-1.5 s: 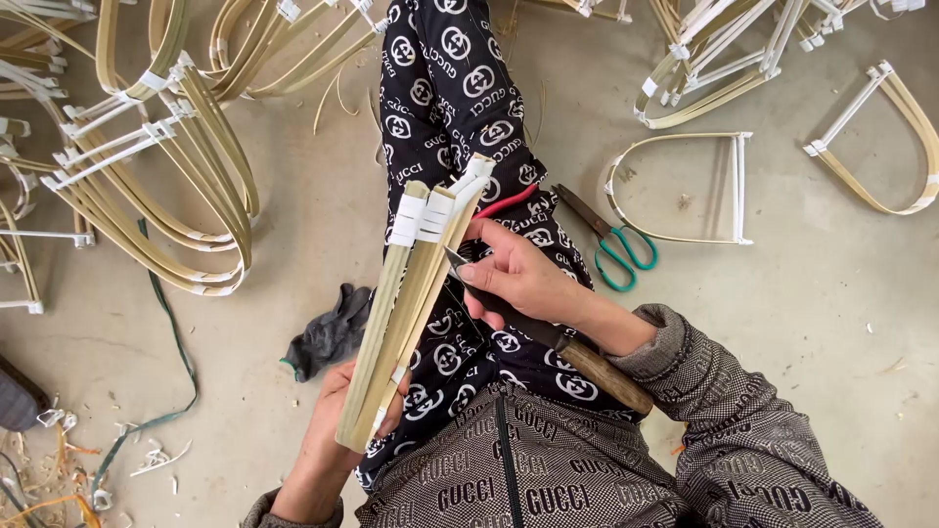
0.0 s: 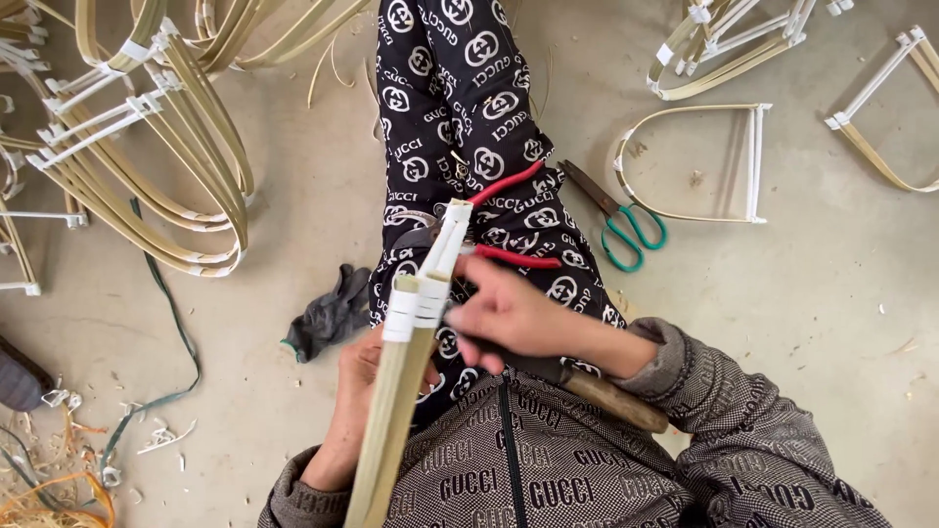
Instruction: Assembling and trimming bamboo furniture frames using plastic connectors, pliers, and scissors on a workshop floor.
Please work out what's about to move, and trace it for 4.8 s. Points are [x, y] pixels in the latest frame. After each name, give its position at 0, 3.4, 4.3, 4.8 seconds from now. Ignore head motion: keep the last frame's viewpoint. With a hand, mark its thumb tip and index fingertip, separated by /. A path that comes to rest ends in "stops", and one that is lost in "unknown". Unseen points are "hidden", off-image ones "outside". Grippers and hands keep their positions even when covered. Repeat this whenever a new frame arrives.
U-shaped bamboo frame with white crossbars: [411, 345] [402, 153] [529, 176] [488, 180]
left hand: [422, 354]/[432, 338] [368, 252]/[383, 211] unknown
right hand: [455, 311]/[434, 277] [489, 159]/[484, 117] [532, 159]/[518, 152] [499, 209]/[494, 213]

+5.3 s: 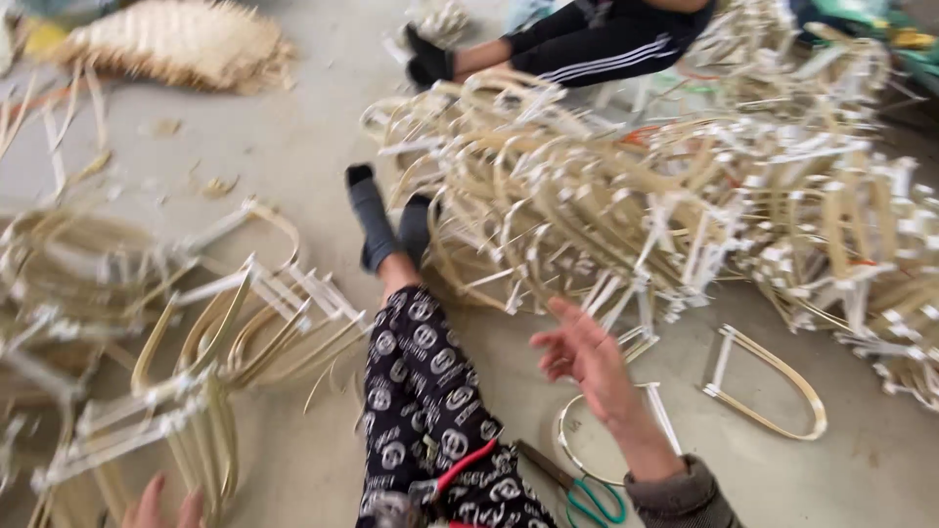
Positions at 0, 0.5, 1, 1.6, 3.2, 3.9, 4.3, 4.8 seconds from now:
U-shaped bamboo frame with white crossbars: [169, 458] outside [36, 501] [305, 442] outside outside [330, 527] outside
knife with wooden handle: hidden outside outside outside hidden [437, 512] [417, 522] outside
red-handled pruning shears: [433, 494] [413, 523] [416, 499] stops
left hand: [202, 496]/[158, 480] [159, 524]/[159, 517] outside outside outside outside outside/[356, 525] outside
right hand: [568, 332]/[549, 312] [418, 518]/[402, 507] [386, 465]/[369, 443] [383, 439]/[371, 420] outside [425, 525]/[403, 497] outside/[393, 526] outside/[397, 510]

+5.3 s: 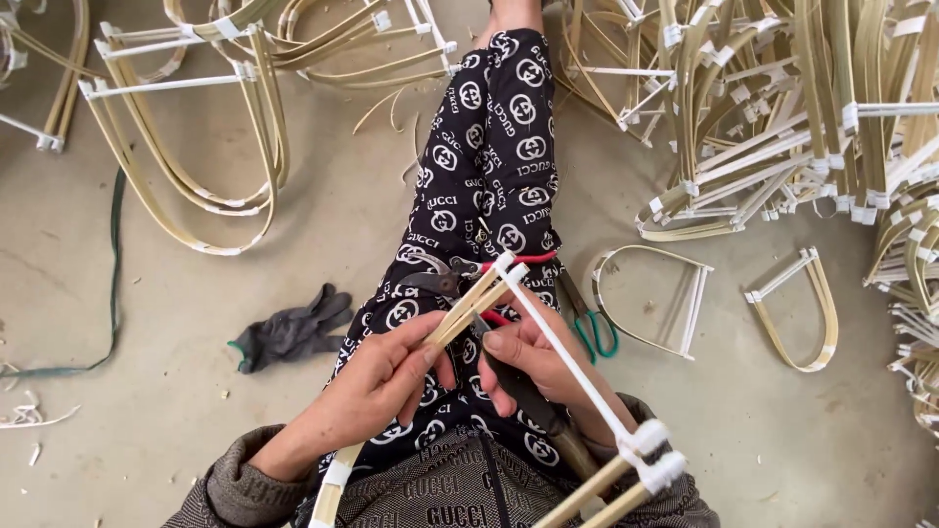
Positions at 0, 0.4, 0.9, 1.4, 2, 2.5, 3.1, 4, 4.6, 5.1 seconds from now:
U-shaped bamboo frame with white crossbars: [491, 389] [504, 391] [472, 379] [418, 402] [427, 406] [457, 409] [431, 424] [379, 291] [447, 391] [444, 406]
knife with wooden handle: [540, 411] [549, 420] [532, 392] [506, 396] [518, 404] stops
red-handled pruning shears: [477, 283] [477, 283] [477, 283] [477, 283] [481, 284] [684, 246] [507, 331] [555, 262] [510, 277] [520, 279]
left hand: [436, 353]/[462, 315] [433, 356]/[461, 317] [415, 336]/[438, 304] [426, 343]/[436, 302] [445, 309]/[462, 279] [451, 313]/[470, 288] [446, 332]/[469, 310] [286, 220]/[285, 165] [471, 301]/[481, 272] [445, 306]/[462, 286]
right hand: [493, 338]/[478, 286] [500, 338]/[490, 288] [492, 328]/[475, 291] [459, 317]/[450, 297] [482, 318]/[480, 250] [575, 283]/[599, 228] [517, 353]/[499, 293] [520, 313]/[515, 268] [469, 321]/[467, 291] [558, 306]/[564, 247]

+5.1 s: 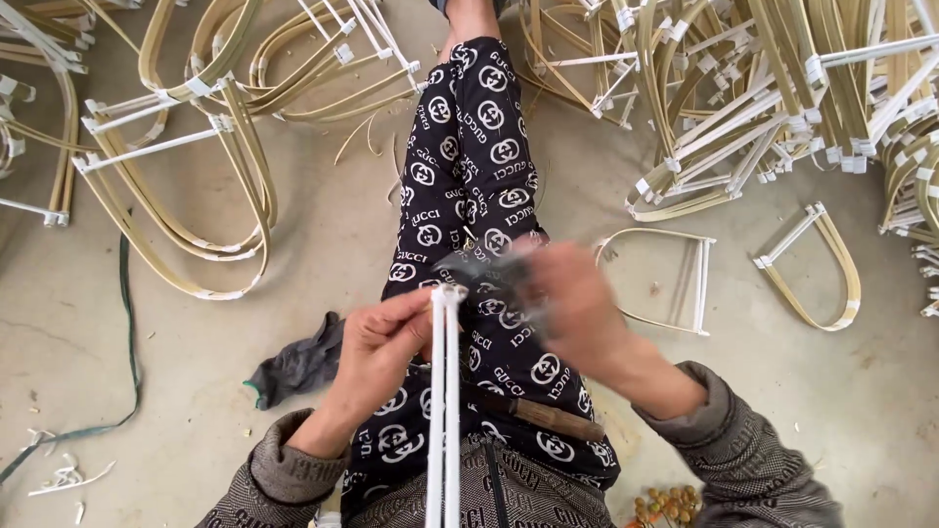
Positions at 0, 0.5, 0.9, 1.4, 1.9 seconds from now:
U-shaped bamboo frame with white crossbars: [440, 411] [439, 417] [435, 428] [359, 319] [412, 224]
red-handled pruning shears: [499, 279] [484, 315] [484, 320] [484, 259] [471, 293]
left hand: [431, 314]/[446, 293] [428, 324]/[441, 293] [430, 329]/[444, 300] [347, 241]/[354, 211] [327, 280]/[310, 194]
right hand: [540, 301]/[534, 242] [499, 346]/[485, 276] [495, 347]/[483, 281] [504, 293]/[495, 240] [506, 274]/[496, 250]

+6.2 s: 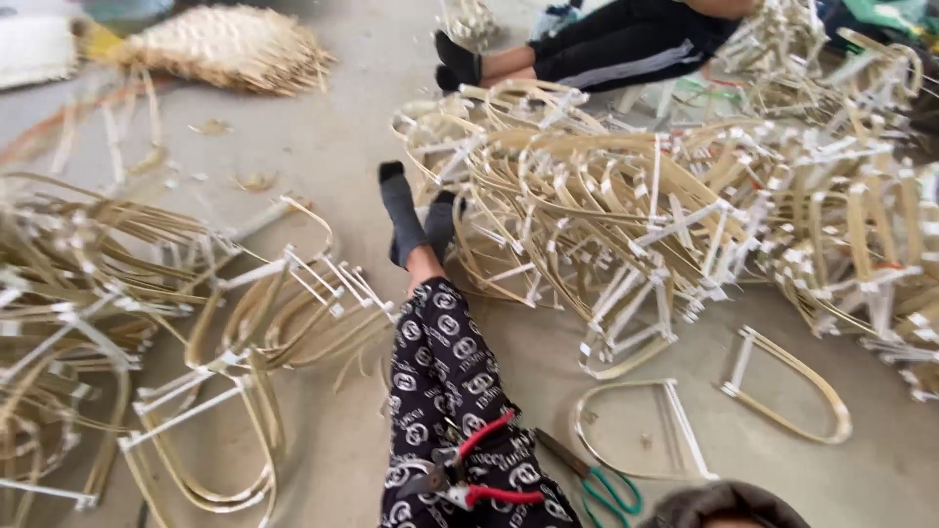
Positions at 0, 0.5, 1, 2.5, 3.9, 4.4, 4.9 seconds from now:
U-shaped bamboo frame with white crossbars: [198, 462] [198, 462] [198, 462] [274, 400] [359, 450] [380, 455] [384, 454]
red-handled pruning shears: [455, 477] [455, 477] [455, 477] [449, 381] [443, 451] stops

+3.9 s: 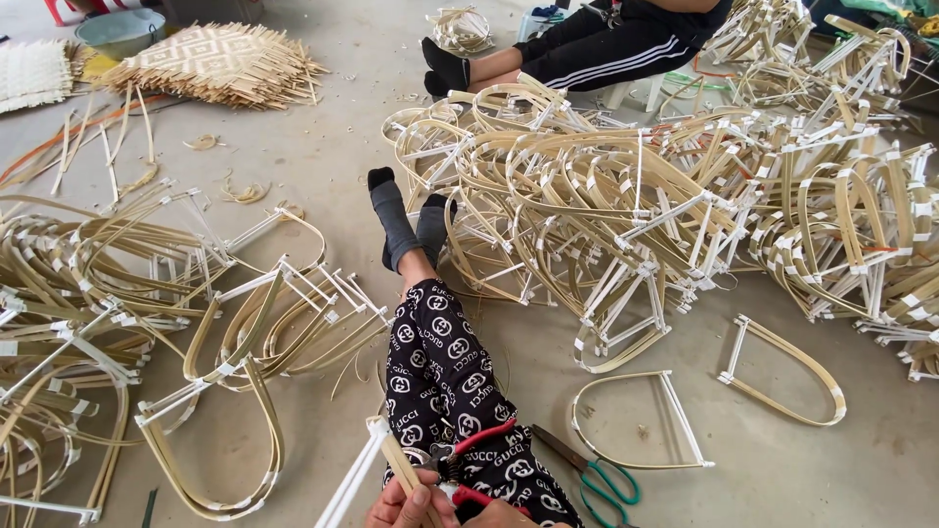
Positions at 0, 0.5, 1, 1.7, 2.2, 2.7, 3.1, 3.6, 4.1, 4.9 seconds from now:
U-shaped bamboo frame with white crossbars: [374, 472] [396, 476] [400, 474] [419, 484] [435, 507] [408, 511] outside outside [370, 471] outside
red-handled pruning shears: [455, 466] [455, 466] [455, 466] [455, 466] [457, 466] [479, 441] [475, 424] [455, 434] [478, 420] [466, 433]
left hand: [425, 487]/[434, 474] [454, 499]/[467, 492] [435, 499]/[445, 481] [431, 493]/[423, 463] outside/[434, 484] [399, 517]/[401, 483] [382, 464]/[387, 429] [398, 471]/[405, 440] [281, 468]/[261, 429] [380, 433]/[392, 409]

